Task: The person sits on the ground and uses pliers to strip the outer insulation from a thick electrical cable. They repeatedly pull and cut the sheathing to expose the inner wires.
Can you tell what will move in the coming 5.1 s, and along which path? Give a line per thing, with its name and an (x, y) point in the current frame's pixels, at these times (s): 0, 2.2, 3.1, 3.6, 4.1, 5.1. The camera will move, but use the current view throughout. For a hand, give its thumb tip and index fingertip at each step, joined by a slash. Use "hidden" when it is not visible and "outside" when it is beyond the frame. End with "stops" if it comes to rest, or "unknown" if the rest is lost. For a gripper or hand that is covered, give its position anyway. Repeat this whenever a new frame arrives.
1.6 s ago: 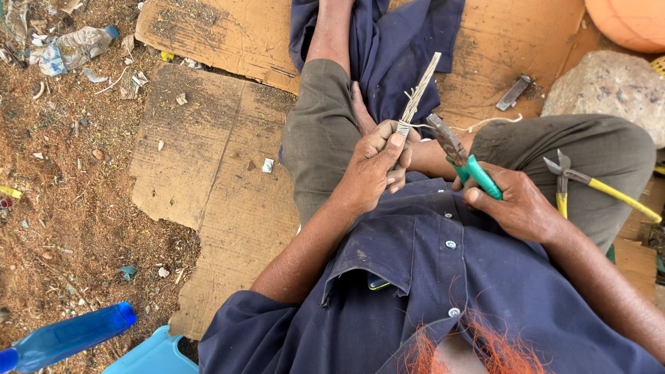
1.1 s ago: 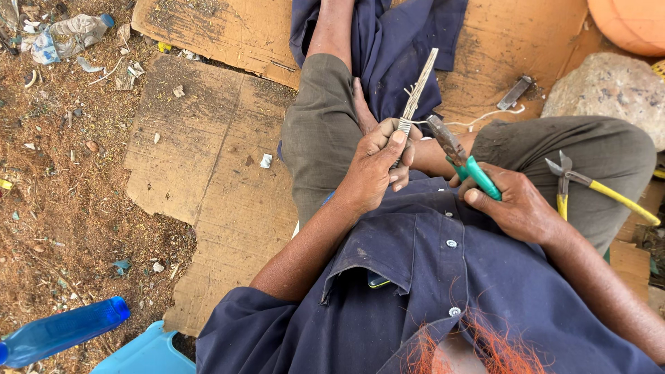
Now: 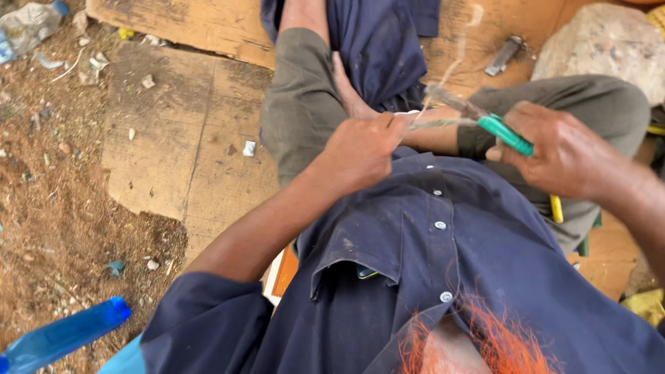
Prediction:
thick metal-wrapped cable piece: (424, 125) (388, 121) (393, 113) (406, 113) (393, 110) (386, 126)
green-handled pliers: (486, 122) outside (492, 137) (466, 167) (520, 217) (494, 185)
yellow-handled cutters: (557, 206) (557, 206) (557, 206) (557, 206) (557, 206) (571, 164)
left hand: (389, 151)/(405, 123) (376, 139)/(380, 142) (375, 131)/(394, 131) (389, 135)/(402, 134) (387, 126)/(396, 116) (373, 136)/(387, 126)
right hand: (488, 164)/(509, 147) outside (490, 176)/(487, 165) (466, 199)/(466, 180) (516, 245)/(529, 228) (511, 207)/(547, 184)

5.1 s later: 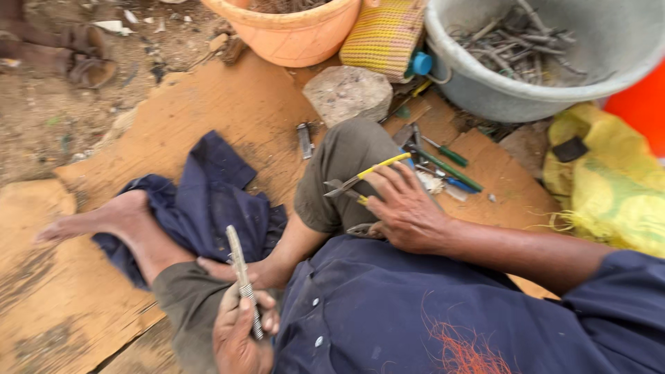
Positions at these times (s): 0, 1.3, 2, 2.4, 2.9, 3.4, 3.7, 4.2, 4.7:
thick metal-wrapped cable piece: (244, 283) (252, 285) (256, 263) (265, 263) (271, 262) (274, 263) (273, 263) (278, 260) (279, 262)
yellow-handled cutters: (366, 182) (383, 168) (351, 245) (350, 260) (336, 266) (339, 266) (336, 267) (339, 270) (340, 272)
left hand: (240, 302)/(247, 279) (248, 303)/(259, 281) (261, 291)/(259, 264) (269, 290)/(269, 265) (271, 288)/(265, 268) (274, 290)/(265, 268) (275, 292)/(265, 267) (276, 291)/(264, 266) (277, 286)/(267, 266)
right hand: (371, 236)/(369, 204) (385, 186)/(391, 178) (368, 255)/(350, 254) (365, 280)/(346, 270) (342, 292)/(333, 274) (342, 294)/(333, 272) (337, 294)/(325, 270) (342, 294)/(336, 278) (346, 291)/(339, 280)

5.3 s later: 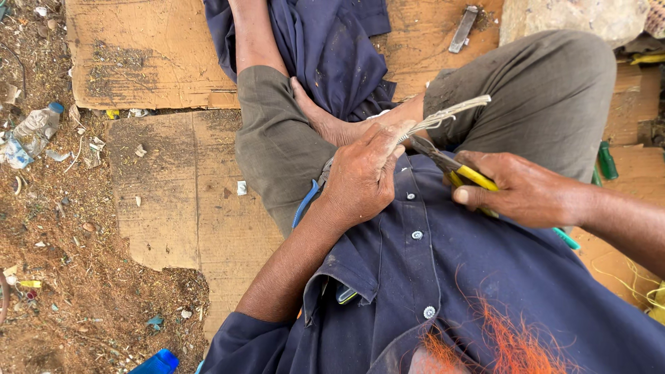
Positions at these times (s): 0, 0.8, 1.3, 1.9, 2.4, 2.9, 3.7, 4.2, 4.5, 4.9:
thick metal-wrapped cable piece: (424, 124) (417, 123) (417, 123) (421, 123) (395, 121) (390, 125) (392, 133) (321, 104) (293, 106) (305, 127)
green-handled pliers: (562, 236) (562, 236) (562, 236) (562, 236) (562, 236) (511, 179) (541, 233) stops
yellow-handled cutters: (462, 173) (459, 168) (460, 171) (457, 174) (567, 78) (563, 84) stops
green-handled screwdriver: (605, 155) (605, 155) (605, 155) (605, 155) (605, 155) (605, 155) (605, 155) (605, 155) (613, 141) (570, 150)
left hand: (398, 153)/(409, 123) (397, 152)/(404, 123) (397, 152)/(402, 123) (397, 146)/(403, 125) (380, 134)/(398, 124) (381, 147)/(398, 128) (390, 157)/(391, 137) (314, 119)/(328, 113) (281, 123)/(300, 112) (294, 149)/(314, 127)
right hand: (447, 196)/(456, 190) (448, 187)/(452, 180) (442, 190)/(458, 188) (443, 194)/(453, 187) (535, 104)/(599, 62) (530, 205)/(528, 180) (557, 188)/(563, 180) (623, 141)/(631, 141) (598, 147)/(613, 142) (549, 148)/(554, 149)

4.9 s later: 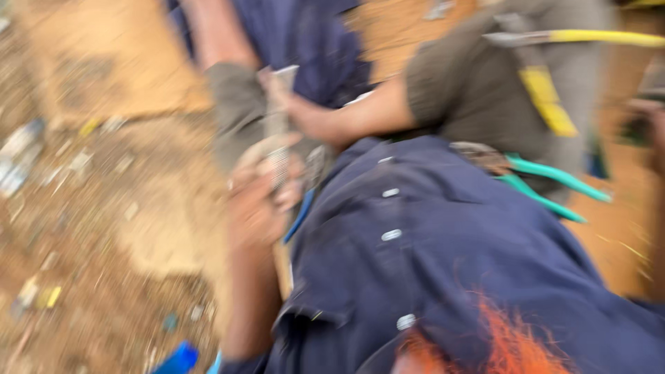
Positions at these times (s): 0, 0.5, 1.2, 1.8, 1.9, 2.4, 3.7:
thick metal-wrapped cable piece: (277, 140) (339, 150) (367, 158) (375, 168) (374, 167) (374, 167) (380, 170)
green-handled screwdriver: (584, 120) (395, 207) (317, 227) (329, 228) (312, 238) (303, 246) (345, 232)
left hand: (268, 167)/(288, 137) (332, 176)/(346, 156) (351, 186)/(360, 163) (357, 194)/(364, 179) (356, 193)/(361, 178) (361, 193)/(364, 180) (363, 193)/(370, 186)
right hand: (560, 110)/(567, 109) (473, 174)/(462, 145) (429, 177)/(414, 152) (439, 181)/(426, 157) (435, 182)/(420, 160) (442, 186)/(428, 163) (444, 177)/(431, 165)

